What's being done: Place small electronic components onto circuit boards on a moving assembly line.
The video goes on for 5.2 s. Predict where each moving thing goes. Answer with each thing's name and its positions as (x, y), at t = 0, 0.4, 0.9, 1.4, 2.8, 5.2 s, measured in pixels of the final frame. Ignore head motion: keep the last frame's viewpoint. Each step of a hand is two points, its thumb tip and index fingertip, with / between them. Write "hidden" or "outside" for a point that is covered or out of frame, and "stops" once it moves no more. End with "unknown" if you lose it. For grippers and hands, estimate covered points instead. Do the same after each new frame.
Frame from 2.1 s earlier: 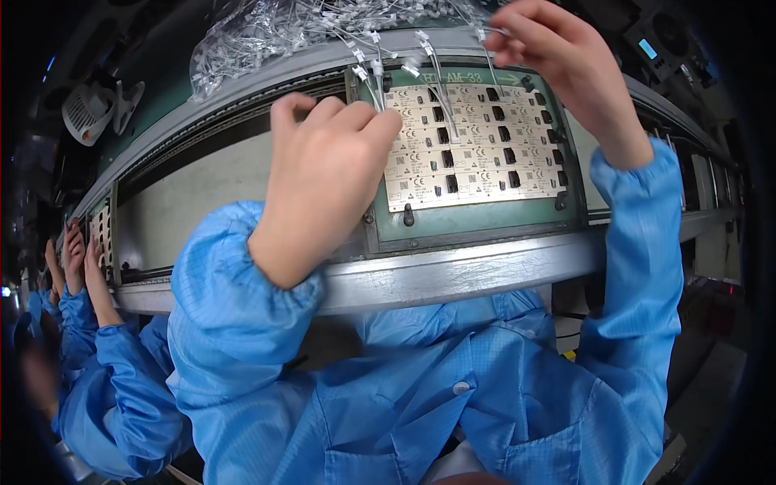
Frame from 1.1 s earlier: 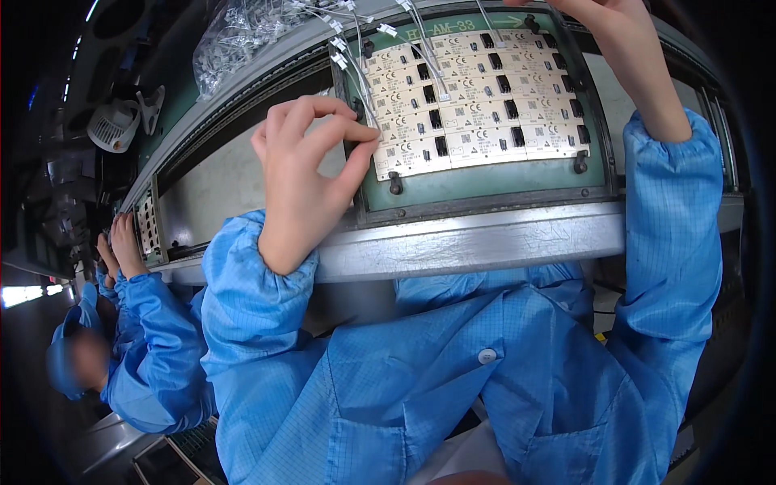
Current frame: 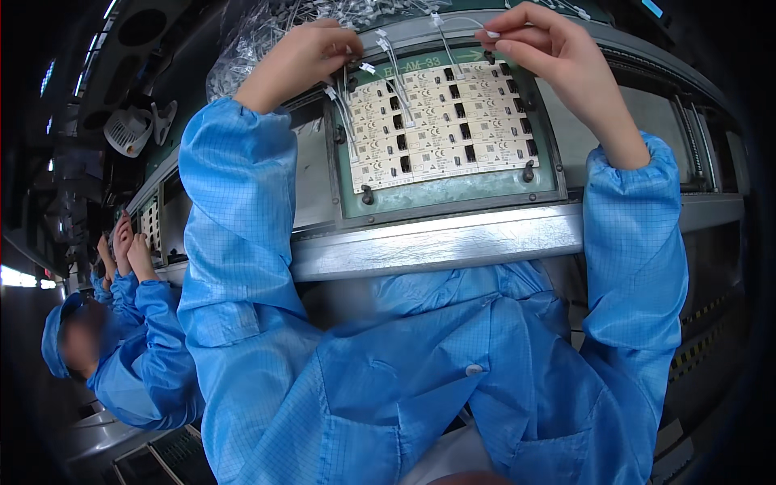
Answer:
white wire with connectors: (461, 19) (469, 18) (466, 41) (494, 5) (464, 58) (460, 63)
white wire with connectors: hidden hidden hidden hidden (272, 79) (346, 102)
left hand: (338, 55)/(354, 48) (318, 46)/(328, 39) outside (307, 45)/(333, 30) (279, 81)/(278, 54) (326, 154)/(320, 140)
right hand: (499, 48)/(489, 36) (506, 42)/(496, 33) (501, 55)/(489, 46) (517, 37)/(508, 26) (516, 99)/(491, 89) outside

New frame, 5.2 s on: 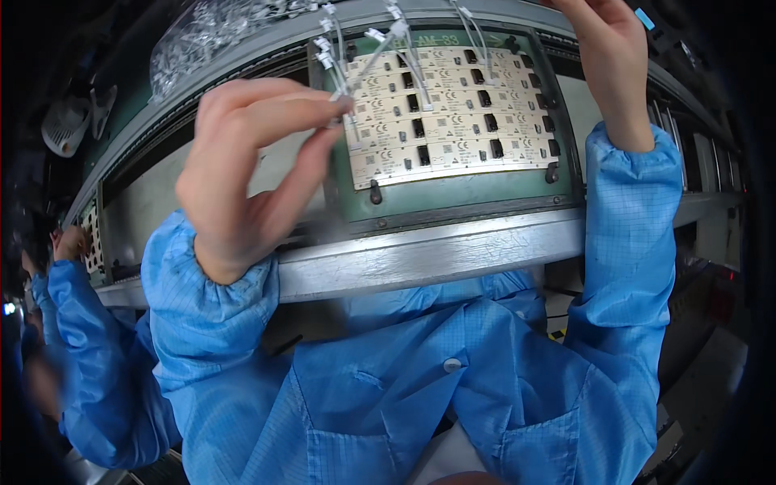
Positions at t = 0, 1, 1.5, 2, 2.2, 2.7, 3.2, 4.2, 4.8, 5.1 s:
white wire with connectors: (371, 61) (355, 108) (355, 111) (353, 102) (357, 99) (361, 120) stops
white wire with connectors: hidden hidden hidden hidden hidden hidden hidden hidden outside (510, 55)
left hand: (325, 131)/(332, 107) (337, 164)/(344, 152) (338, 170)/(341, 162) (332, 156)/(334, 145) (332, 150)/(333, 140) (344, 169)/(345, 161) (354, 173)/(358, 165) (353, 170)/(355, 162) (307, 64)/(319, 58) (309, 20)/(322, 3)
right hand: outside (518, 107)/(515, 101) (534, 127)/(508, 110) (538, 108)/(500, 107) (552, 112)/(505, 104) (531, 14)/(533, 12) outside outside (561, 17)/(544, 5) (521, 88)/(523, 77)

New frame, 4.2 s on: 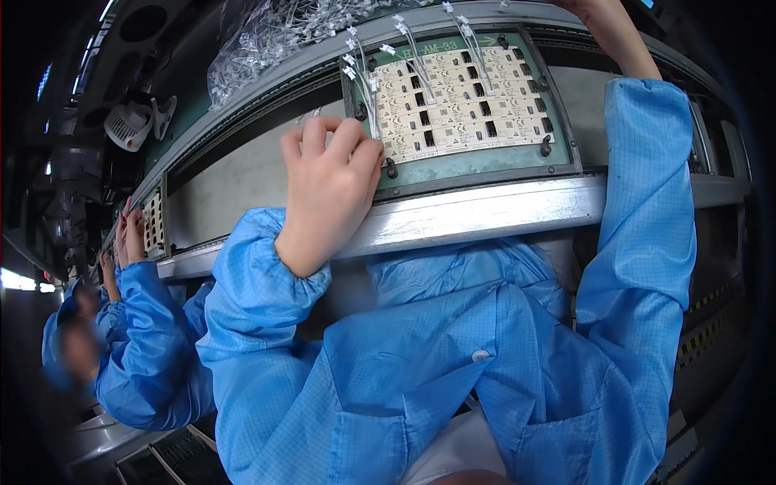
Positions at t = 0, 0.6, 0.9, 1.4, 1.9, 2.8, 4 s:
white wire with connectors: hidden outside (495, 47) (482, 77) (487, 76) stops
white wire with connectors: hidden hidden hidden hidden (308, 11) (439, 66) (438, 83)
left hand: (378, 158)/(378, 152) (336, 75)/(345, 69) (337, 35)/(345, 20) outside (328, 14)/(331, 9) (431, 104)/(431, 99) (432, 138)/(431, 126)
right hand: outside (537, 2)/outside (514, 75)/(515, 65) (512, 110)/(513, 105) (526, 121)/(518, 111) outside outside

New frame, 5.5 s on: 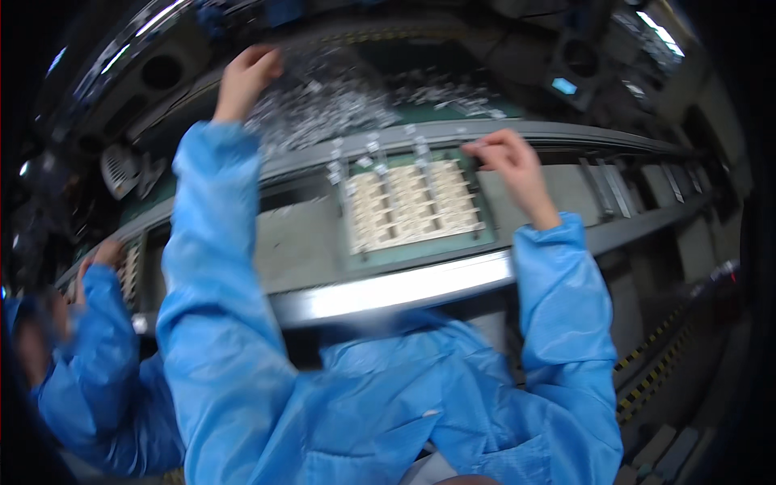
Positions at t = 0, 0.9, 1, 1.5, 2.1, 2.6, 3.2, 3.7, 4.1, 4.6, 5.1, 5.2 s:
white wire with connectors: hidden (399, 142) (395, 150) (387, 163) (380, 164) (380, 169) (395, 184) (398, 195) (401, 203) (394, 197) stops
left hand: (270, 54)/(275, 53) (361, 151)/(370, 143) (354, 156)/(368, 146) (362, 159)/(372, 153) (361, 160)/(369, 156) (363, 166)/(369, 162) (394, 197)/(394, 185) (395, 224)/(395, 223) (396, 237)/(397, 236) (391, 230)/(390, 229) stops
right hand: (480, 149)/(476, 145) (468, 220)/(465, 215) (464, 224)/(463, 218) (464, 224)/(462, 219) (469, 227)/(459, 219) (461, 206)/(456, 198) (459, 206)/(457, 199) (452, 121)/(456, 116) (448, 127)/(452, 123) (440, 126)/(446, 123) stops

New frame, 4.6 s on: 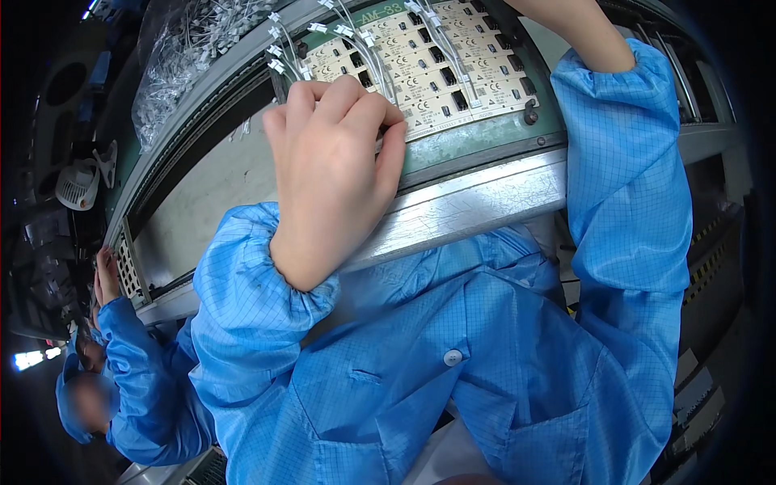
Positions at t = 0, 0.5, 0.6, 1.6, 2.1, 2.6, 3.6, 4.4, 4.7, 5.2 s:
left hand: (391, 127)/(387, 127) (389, 123)/(387, 119) (390, 123)/(387, 120) (443, 119)/(429, 104) (456, 112)/(445, 91) (453, 145)/(443, 129) (461, 131)/(446, 111) (473, 156)/(455, 136) (483, 160)/(466, 129) (447, 107)/(430, 82)

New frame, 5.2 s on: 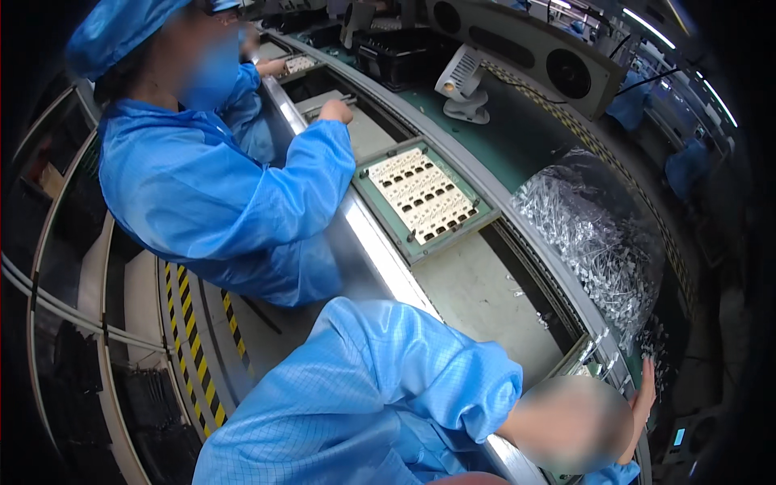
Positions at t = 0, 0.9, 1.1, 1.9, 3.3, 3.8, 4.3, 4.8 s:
left hand: (562, 450)/(572, 440) (597, 413)/(604, 392) (600, 408)/(609, 390) (603, 403)/(612, 391) (616, 357)/(614, 334) (611, 354)/(612, 346) (606, 381)/(611, 383) (607, 335)/(611, 314)
right hand: (638, 399)/(647, 366) (624, 399)/(629, 389) (625, 392)/(627, 382) (618, 409)/(622, 401) (620, 413)/(620, 413) (627, 408)/(631, 404) (633, 407)/(636, 401) (635, 407)/(636, 404)

